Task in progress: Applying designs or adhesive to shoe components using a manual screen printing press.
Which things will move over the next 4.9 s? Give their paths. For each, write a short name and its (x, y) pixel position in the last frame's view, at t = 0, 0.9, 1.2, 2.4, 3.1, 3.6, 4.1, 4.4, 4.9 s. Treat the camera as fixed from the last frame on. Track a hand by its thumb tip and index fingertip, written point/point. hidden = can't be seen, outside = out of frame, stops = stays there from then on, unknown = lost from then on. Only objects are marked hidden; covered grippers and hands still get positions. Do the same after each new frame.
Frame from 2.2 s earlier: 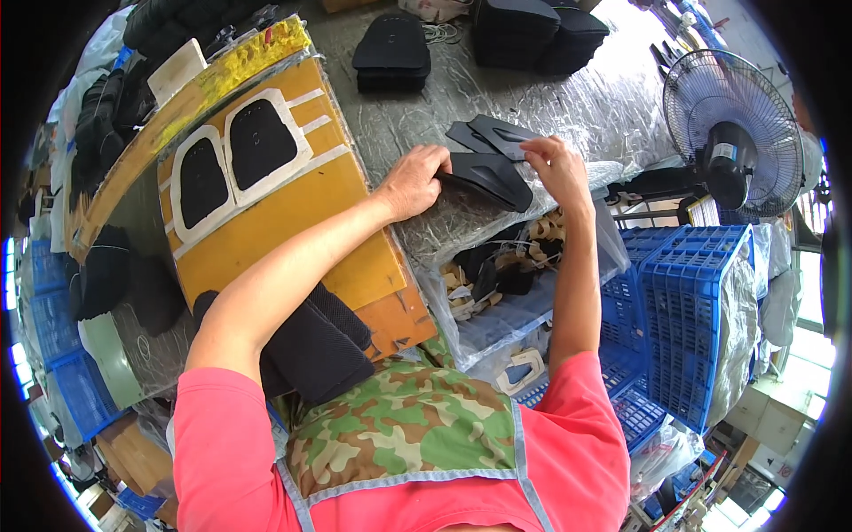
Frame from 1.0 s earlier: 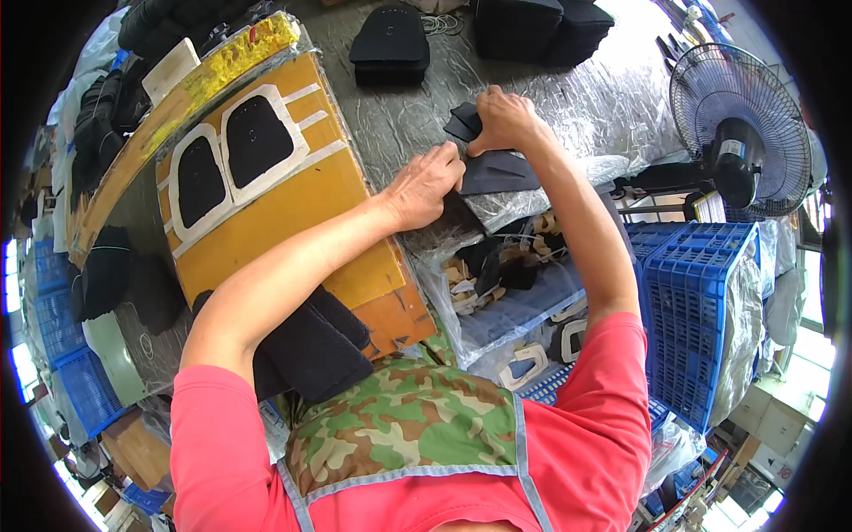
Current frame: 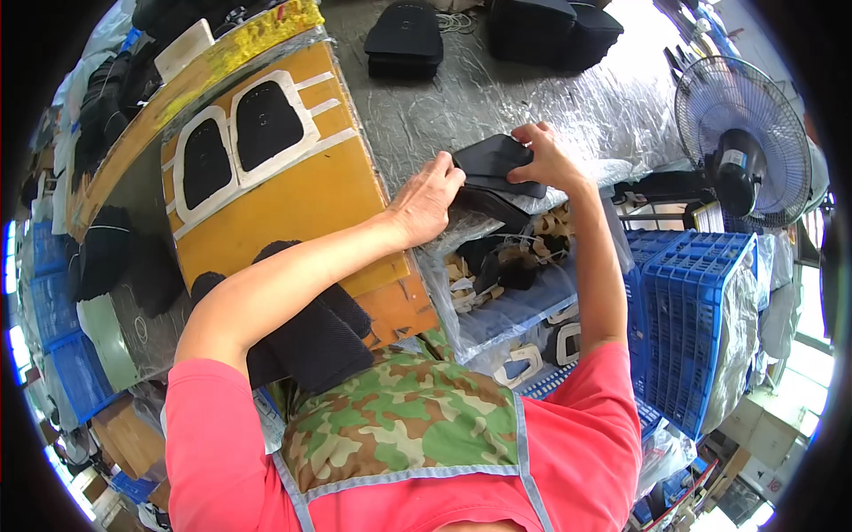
stack of black angular shoe pieces: (494, 203) (466, 166) (460, 174) (475, 116) (454, 125) hidden hidden hidden hidden
stack of black angular shoe pieces: (497, 162) (475, 155) (470, 164) (487, 156) (484, 157) hidden hidden hidden hidden
large white woven sack: hidden hidden hidden hidden (196, 484) (244, 451) (238, 433) stops
left hand: (444, 192)/(456, 183) (429, 153)/(441, 136) (433, 156)/(450, 144) (439, 118)/(439, 103) (133, 379)/(129, 363) (220, 447)/(217, 443) (171, 430)/(173, 418) (200, 398)/(189, 399) (191, 403)/(186, 400)
right hand: (511, 174)/(515, 132) (480, 169)/(486, 151) (482, 173)/(478, 149) (527, 152)/(522, 136) (518, 164)/(513, 149) (154, 342)/(146, 347) (163, 373)/(160, 374) stops

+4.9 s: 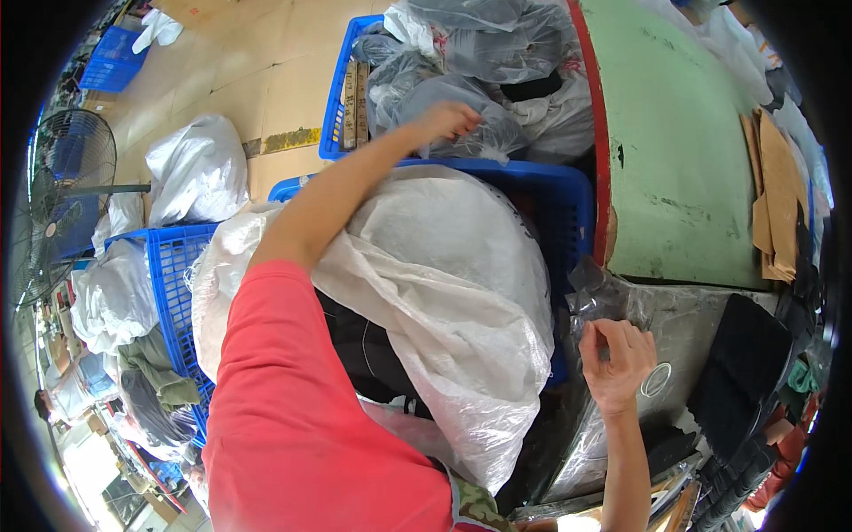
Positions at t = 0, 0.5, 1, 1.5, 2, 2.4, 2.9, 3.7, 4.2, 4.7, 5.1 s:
large clear plastic bag of dark parts: (397, 82) (395, 84) (384, 70) (327, 60) outside hidden hidden (724, 505) outside outside outside
left hand: (453, 120)/(460, 106) (376, 128)/(378, 129) (343, 82)/(351, 82) (274, 83)/(281, 75) outside unknown
right hand: (592, 322)/(595, 333) (596, 329)/(597, 337) (599, 327)/(599, 334) (595, 322)/(598, 331) (593, 312)/(600, 317) (793, 407)/(772, 292) (755, 444)/(778, 365) (698, 376)/(753, 335) (706, 403)/(732, 374) (725, 398)/(736, 378) (728, 404)/(727, 413)

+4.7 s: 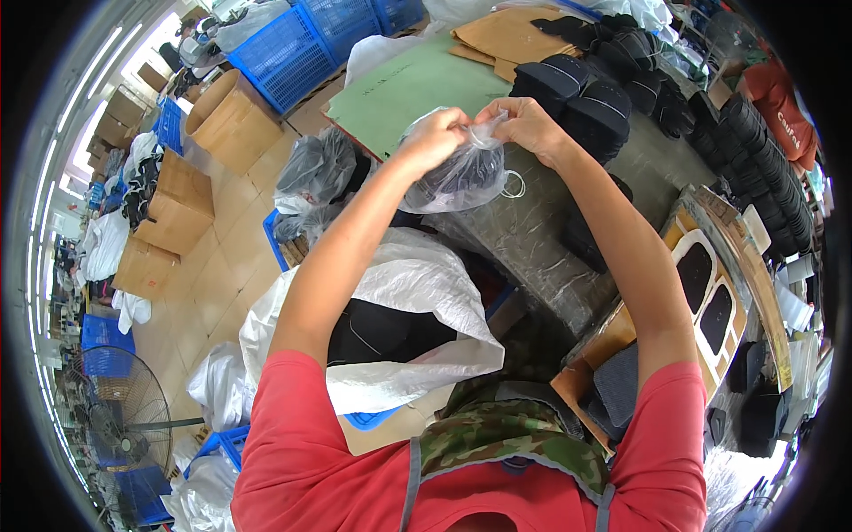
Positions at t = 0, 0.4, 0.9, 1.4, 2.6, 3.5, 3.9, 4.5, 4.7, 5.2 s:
large clear plastic bag of dark parts: (454, 169) (456, 172) (465, 162) (487, 148) (499, 225) (496, 241) (506, 245) (518, 221) (526, 214) (521, 213)
small knotted clear bag of tan pieces: hidden hidden hidden hidden (497, 220) (517, 227) (528, 240) (551, 191) (550, 189) (522, 204)
left hand: (469, 132)/(473, 127) (475, 136)/(475, 139) (422, 111)/(425, 108) (464, 90)/(462, 78) (539, 258)/(542, 253) (643, 300)/(650, 279) (635, 305)/(642, 282) (613, 295)/(626, 244) (599, 286)/(615, 239) (571, 279)/(596, 241)
right hand: (493, 134)/(480, 124) (490, 132)/(481, 133) (507, 130)/(501, 127) (470, 54)/(467, 43) (595, 310)/(594, 301) (548, 228)/(548, 210) (556, 221)/(554, 207) (577, 170)/(566, 159) (580, 153)/(565, 152) (548, 160)/(542, 161)

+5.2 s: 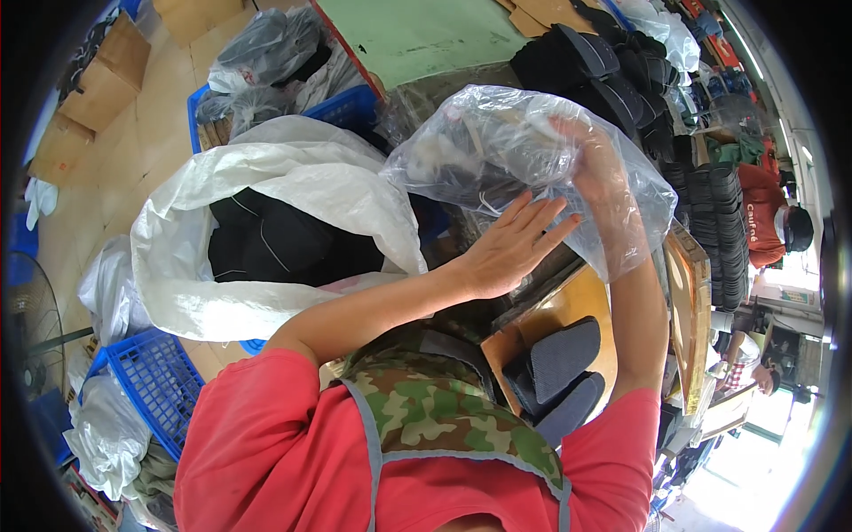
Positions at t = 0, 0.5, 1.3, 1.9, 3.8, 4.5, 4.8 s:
large clear plastic bag of dark parts: (516, 160) (533, 168) (530, 172) (604, 144) (650, 312) stops
small knotted clear bag of tan pieces: (506, 149) (532, 156) (576, 170) (613, 126) (684, 242) (649, 404) (633, 420)
left hand: (529, 243)/(574, 217) (458, 167)/(481, 122) (523, 202)/(564, 165) (604, 52)/(620, 61) (589, 199)/(646, 168) (645, 389)/(640, 390) (636, 412)/(638, 409)
right hand: (558, 119)/(545, 116) (578, 150)/(569, 143) (611, 158)/(593, 141) (621, 128)/(604, 88) (735, 242)/(730, 222) (646, 445)/(657, 423) (624, 443)/(628, 432)

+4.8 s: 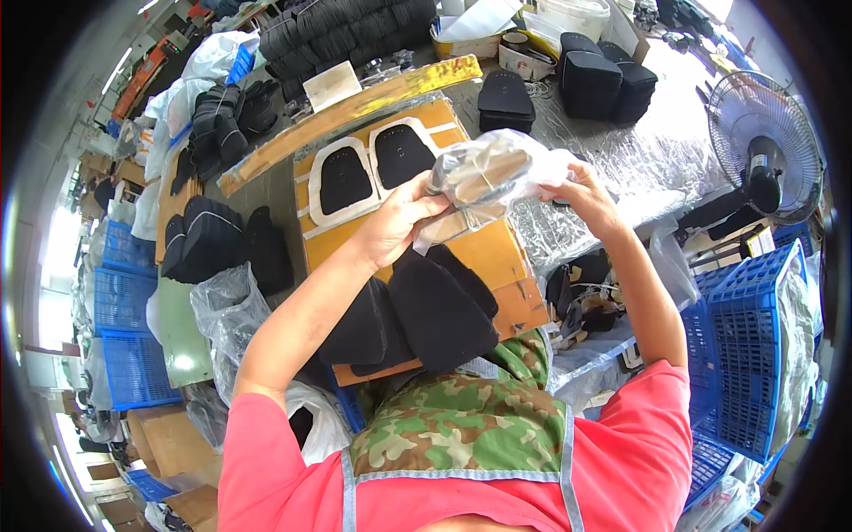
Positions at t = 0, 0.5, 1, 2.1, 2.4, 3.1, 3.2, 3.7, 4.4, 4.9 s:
small knotted clear bag of tan pieces: (486, 180) (488, 184) (476, 194) (486, 175) (481, 170) (472, 175) (470, 176) (467, 180) (456, 196) (453, 198)
left hand: (445, 196)/(462, 177) (463, 169)/(474, 164) (454, 173)/(464, 164) (451, 160)/(461, 140) (441, 164)/(460, 132) (443, 175)/(459, 147) (444, 177)/(457, 155) (434, 181)/(439, 162) (417, 192)/(426, 157) (420, 192)/(419, 176)
right hand: (541, 181)/(529, 170) (537, 189)/(535, 146) (516, 175)/(516, 173) (519, 188)/(522, 172) (524, 185)/(529, 169) (519, 193)/(529, 185) (517, 193)/(527, 187) (507, 206)/(504, 180) (474, 225)/(480, 212) (471, 227)/(472, 215)

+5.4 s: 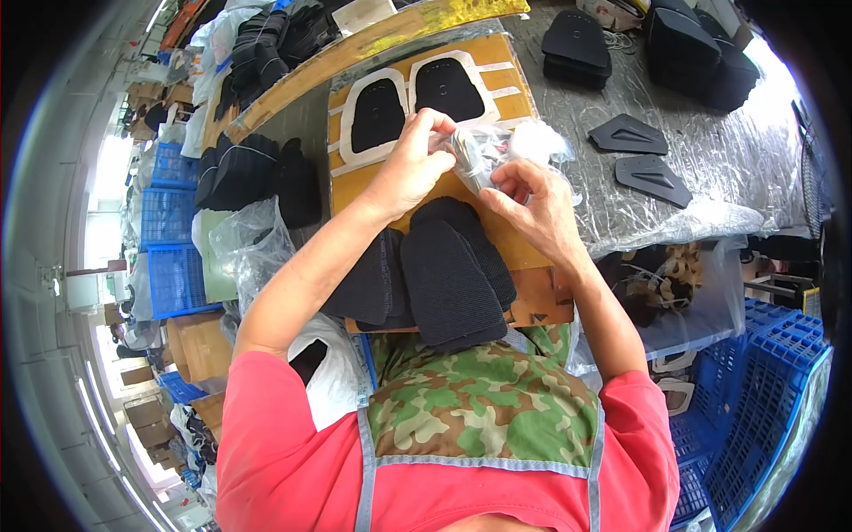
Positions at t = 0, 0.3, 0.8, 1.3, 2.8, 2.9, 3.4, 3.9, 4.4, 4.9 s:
small knotted clear bag of tan pieces: (493, 156) (492, 160) (481, 174) (500, 149) (490, 148) (490, 146) (500, 157) (508, 152) (488, 147) (506, 131)
left hand: (448, 156)/(453, 133) (446, 161)/(453, 137) (423, 155)/(437, 133) (434, 137)/(442, 120) (445, 123)/(452, 108) (432, 124)/(446, 101) (488, 172)/(511, 153) (494, 148)/(496, 124) (453, 145)/(476, 129) (495, 123)/(510, 116)
right hand: (488, 195)/(498, 179) (492, 191)/(499, 191) (530, 182)/(541, 134) (546, 167)/(551, 158) (549, 204)/(544, 176) (549, 201)/(543, 177) (534, 184)/(542, 153) (519, 153)/(517, 126) (559, 120)/(550, 110) (561, 87)/(517, 42)

